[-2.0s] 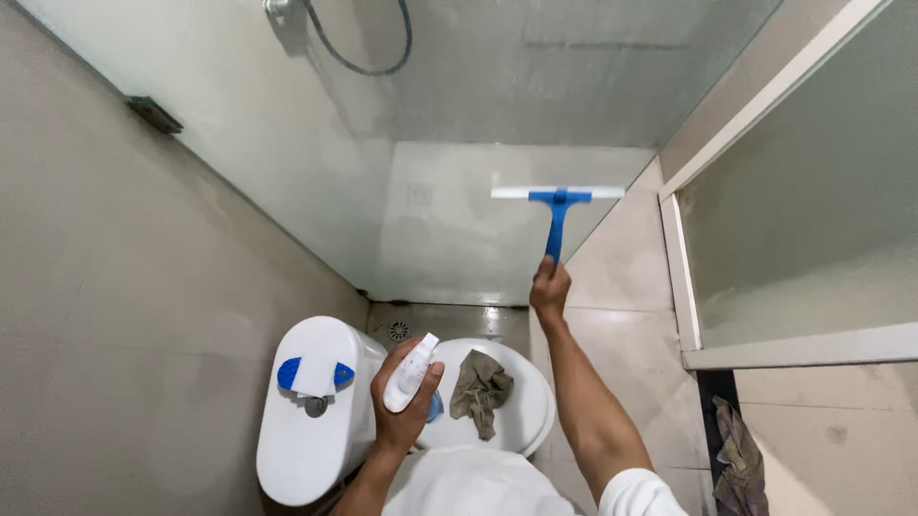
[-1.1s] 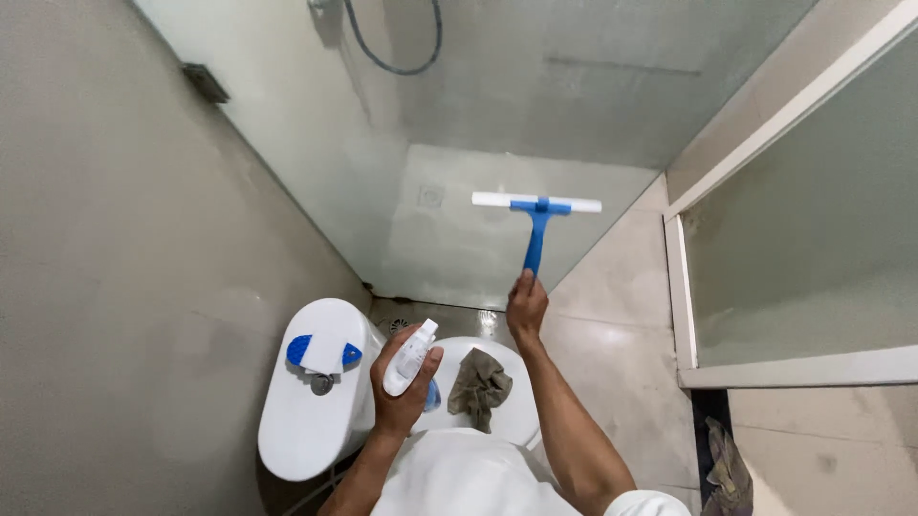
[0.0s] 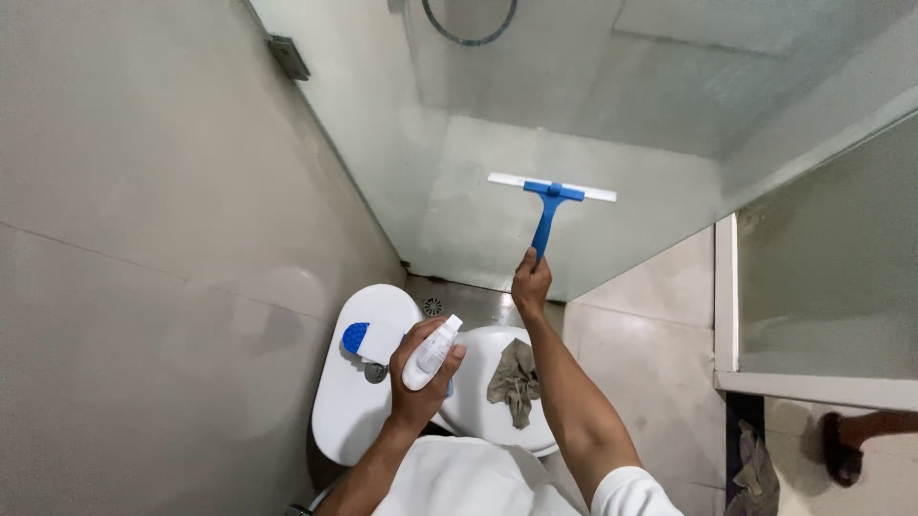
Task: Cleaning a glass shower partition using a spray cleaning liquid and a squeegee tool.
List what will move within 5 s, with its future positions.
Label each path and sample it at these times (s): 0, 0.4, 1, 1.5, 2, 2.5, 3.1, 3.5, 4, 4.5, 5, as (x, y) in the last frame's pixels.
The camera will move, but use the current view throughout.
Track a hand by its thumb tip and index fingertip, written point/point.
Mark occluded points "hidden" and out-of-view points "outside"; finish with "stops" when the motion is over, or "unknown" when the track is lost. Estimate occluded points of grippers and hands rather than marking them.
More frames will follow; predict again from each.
blue squeegee: (549, 208) (549, 223) (544, 177) (519, 128) (507, 197) (518, 233) (484, 106) (455, 63) (453, 156) (476, 197) (451, 106)
spray bottle with white trigger head: (433, 357) (430, 356) (418, 355) (395, 354) (384, 350) (381, 351) (361, 366) (334, 371) (339, 351) stops
left hand: (462, 350)/(449, 324) (457, 342)/(447, 324) (449, 343)/(436, 324) (425, 341)/(410, 322) (414, 335)/(400, 317) (410, 334)/(396, 317) (388, 352)/(376, 332) (357, 361)/(339, 328) (362, 340)/(351, 312) (363, 340)/(349, 311) (363, 348)/(353, 317)
right hand: (533, 249)/(521, 267) (541, 264)/(527, 288) (523, 231)/(505, 251) (495, 184)/(480, 204) (493, 238)/(485, 257) (505, 272)/(496, 294) (449, 173)/(442, 182) (425, 135)/(423, 142) (436, 200)/(434, 210) (462, 238)/(458, 252) (424, 169)/(419, 174)

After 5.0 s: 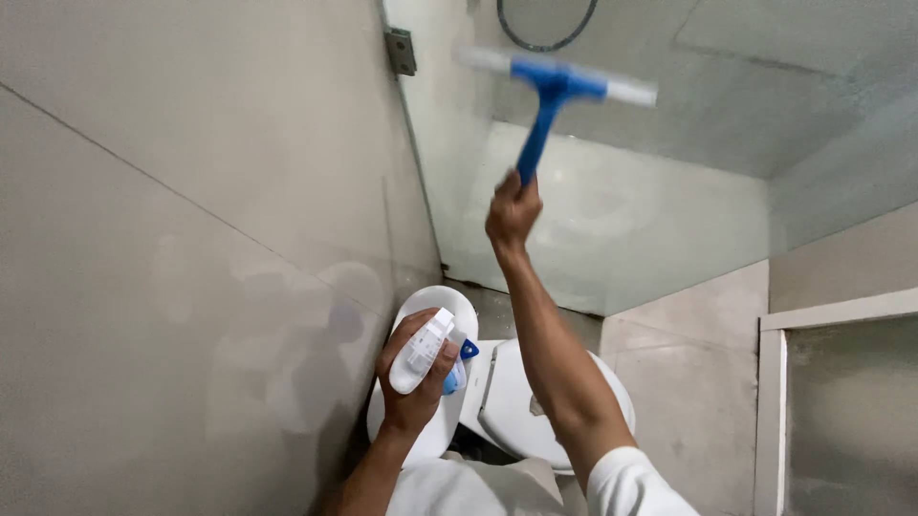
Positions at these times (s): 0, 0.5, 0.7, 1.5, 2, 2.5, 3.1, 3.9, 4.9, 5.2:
blue squeegee: (546, 110) (522, 124) (509, 167) (528, 190) (579, 55) (528, 186) (529, 219) (604, 193) (584, 262) (626, 244)
spray bottle with white trigger head: (429, 357) (426, 361) (428, 363) (419, 358) (421, 364) (428, 358) (435, 356) (482, 344) (519, 318) (537, 321)
left hand: (454, 349)/(441, 317) (452, 353)/(436, 322) (453, 353)/(437, 323) (445, 352)/(432, 317) (448, 357)/(437, 324) (458, 356)/(446, 321) (465, 353)/(452, 325) (509, 347)/(501, 318) (541, 323)/(536, 298) (562, 326)/(555, 301)
right hand: (511, 172)/(502, 178) (494, 176)/(490, 185) (492, 213)/(491, 221) (508, 235)/(506, 250) (533, 123)/(522, 140) (510, 224)/(507, 236) (521, 258)/(517, 274) (585, 231)/(575, 246) (571, 295)/(565, 304) (607, 274)/(598, 283)

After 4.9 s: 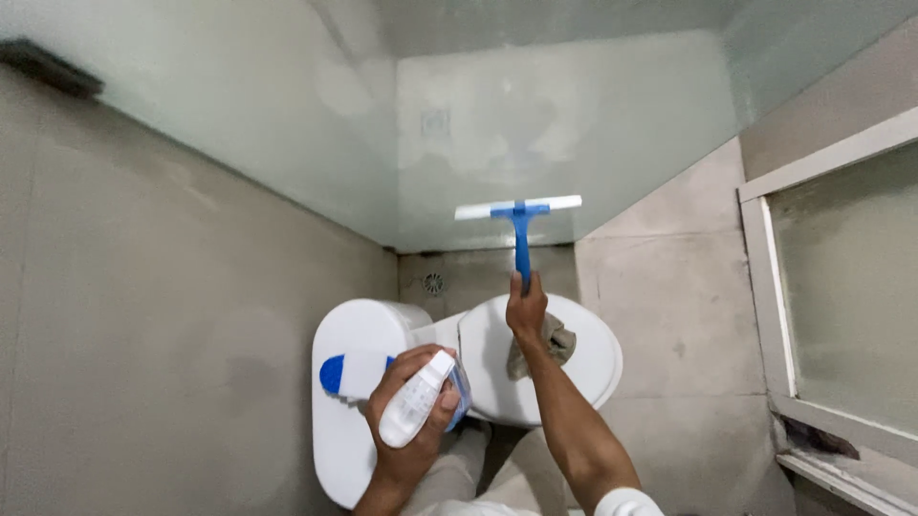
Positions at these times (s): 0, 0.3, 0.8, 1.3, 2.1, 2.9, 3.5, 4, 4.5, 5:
blue squeegee: (521, 229) (556, 203) (574, 148) (562, 195) (592, 237) (592, 243) (575, 245) (586, 248) (594, 258) (601, 258)
spray bottle with white trigger head: (425, 398) (448, 395) (494, 377) (507, 356) (522, 379) (496, 428) (341, 402) hidden hidden outside
left hand: (455, 393)/(442, 360) (480, 391)/(466, 356) (525, 374)/(509, 343) (538, 356)/(522, 324) (561, 374)/(544, 342) (538, 412)/(519, 367) (398, 358)/(228, 256) unknown
right hand: (516, 274)/(514, 282) (543, 247)/(539, 257) (560, 191)/(554, 201) (552, 224)/(552, 233) (579, 282)/(571, 295) (587, 298)/(574, 320) (583, 302)/(580, 311) (579, 295)/(576, 306) (599, 313)/(589, 333) (606, 315)/(595, 333)

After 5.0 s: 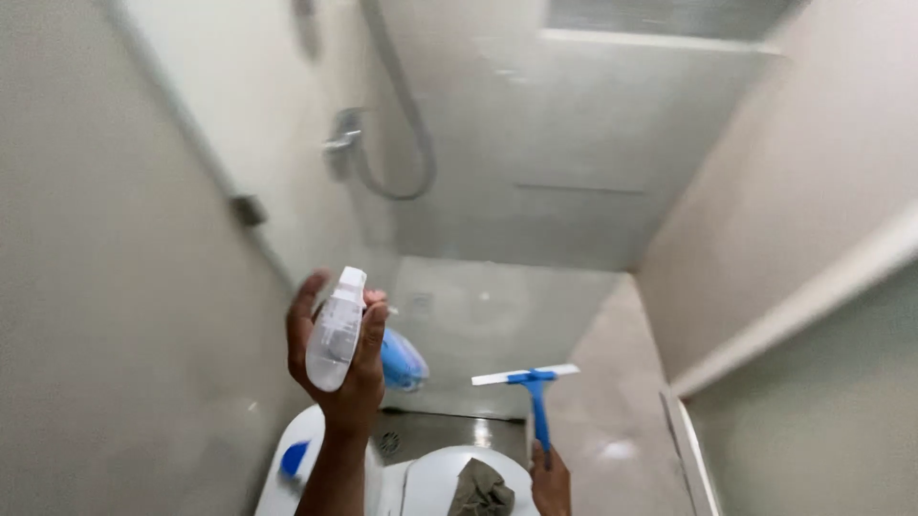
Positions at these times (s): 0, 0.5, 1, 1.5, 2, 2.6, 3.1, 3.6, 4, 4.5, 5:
blue squeegee: (538, 397) (527, 399) (549, 406) (565, 424) (568, 426) (556, 421) (595, 446) (570, 424) (562, 413) (561, 389) (605, 389)
spray bottle with white trigger head: (359, 338) (247, 367) (327, 394) (424, 406) (387, 421) (388, 472) (429, 475) (307, 449) (307, 443) (396, 403) (414, 428)
left hand: (381, 310)/(326, 277) (267, 322)/(174, 310) (352, 367)/(296, 340) (455, 398)/(425, 362) (410, 398)/(369, 368) (414, 459)/(380, 430) (454, 461)/(420, 421) (327, 417)/(272, 408) (333, 410)/(283, 410) (429, 388)/(376, 344) (434, 422)/(384, 377)
right hand: (538, 444)/(530, 463) (530, 443)/(523, 467) (548, 451)/(536, 472) (555, 469)/(541, 488) (561, 474)/(549, 493) (548, 470)/(539, 486) (583, 490)/(568, 508) (563, 467)/(548, 484) (557, 457)/(545, 473) (547, 438)/(532, 447) (582, 435)/(563, 439)

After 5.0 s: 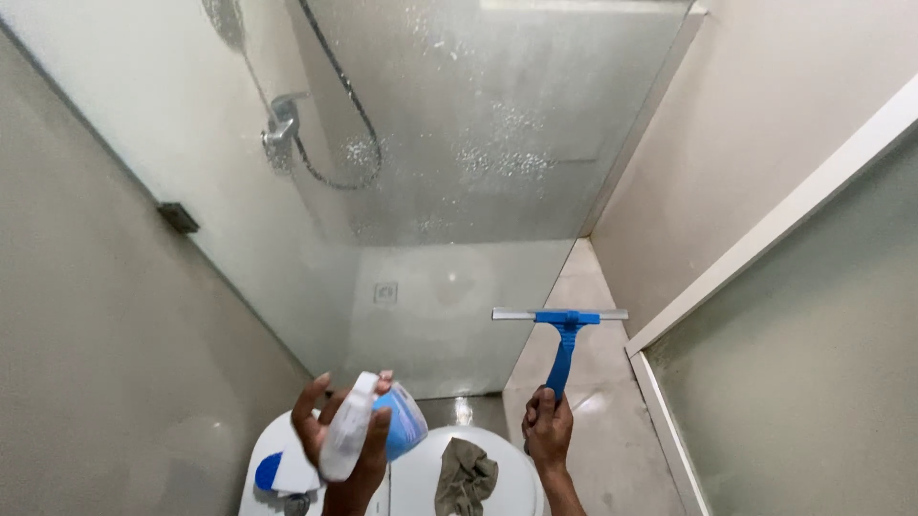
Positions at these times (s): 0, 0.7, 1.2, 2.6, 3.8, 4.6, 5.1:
blue squeegee: (565, 343) (564, 278) outside (564, 67) (524, 248) (522, 297) (481, 283)
spray bottle with white trigger head: (367, 424) (310, 448) (366, 456) (383, 471) (370, 484) (381, 463) (351, 462)
left hand: (389, 413)/(327, 379) (335, 433)/(257, 403) (395, 450)/(358, 405) (412, 474)/(385, 411) (397, 482)/(371, 425) (404, 463)/(387, 426) (377, 458)/(360, 431)
right hand: (550, 391)/(533, 399) (547, 331)/(526, 342) (563, 44)/(540, 63) (531, 143)/(521, 156) (511, 285)/(508, 294) (518, 339)/(505, 357) (477, 356)/(471, 328)

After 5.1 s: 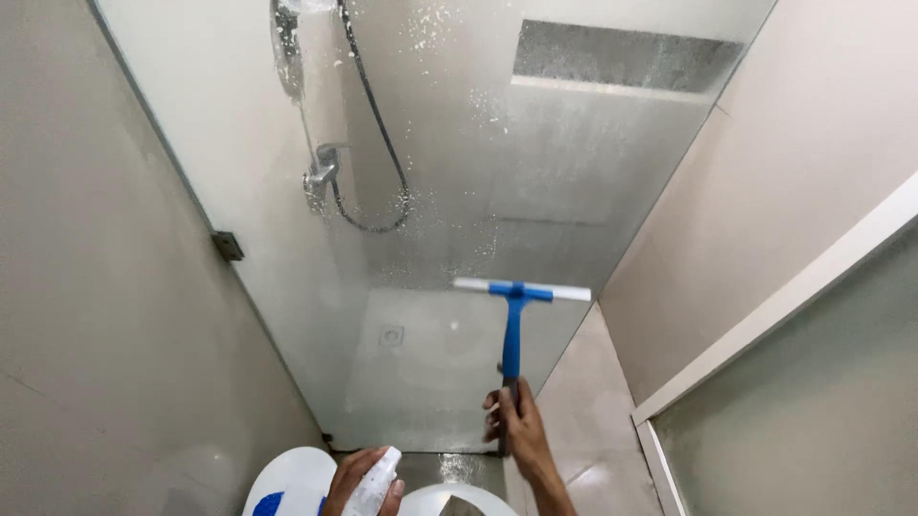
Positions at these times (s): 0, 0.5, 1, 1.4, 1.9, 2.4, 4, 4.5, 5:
blue squeegee: (514, 321) (504, 73) (513, 34) (503, 83) (490, 165) (481, 256) (489, 347) (498, 357) (495, 346)
spray bottle with white trigger head: (373, 486) (369, 494) (361, 504) (362, 508) (365, 511) outside hidden hidden (399, 460)
left hand: (399, 486)/(385, 454) (391, 496)/(377, 465) (384, 505)/(368, 475) (388, 505)/(373, 472) (390, 505)/(380, 470) (395, 514)/(392, 476) unknown
right hand: (504, 391)/(500, 364) (504, 194)/(490, 165) (505, 113)/(480, 118) (479, 180)/(468, 192) (468, 244)/(459, 253) (465, 310)/(458, 318) (475, 407)/(467, 421) (484, 413)/(486, 413) (486, 414)/(484, 411)

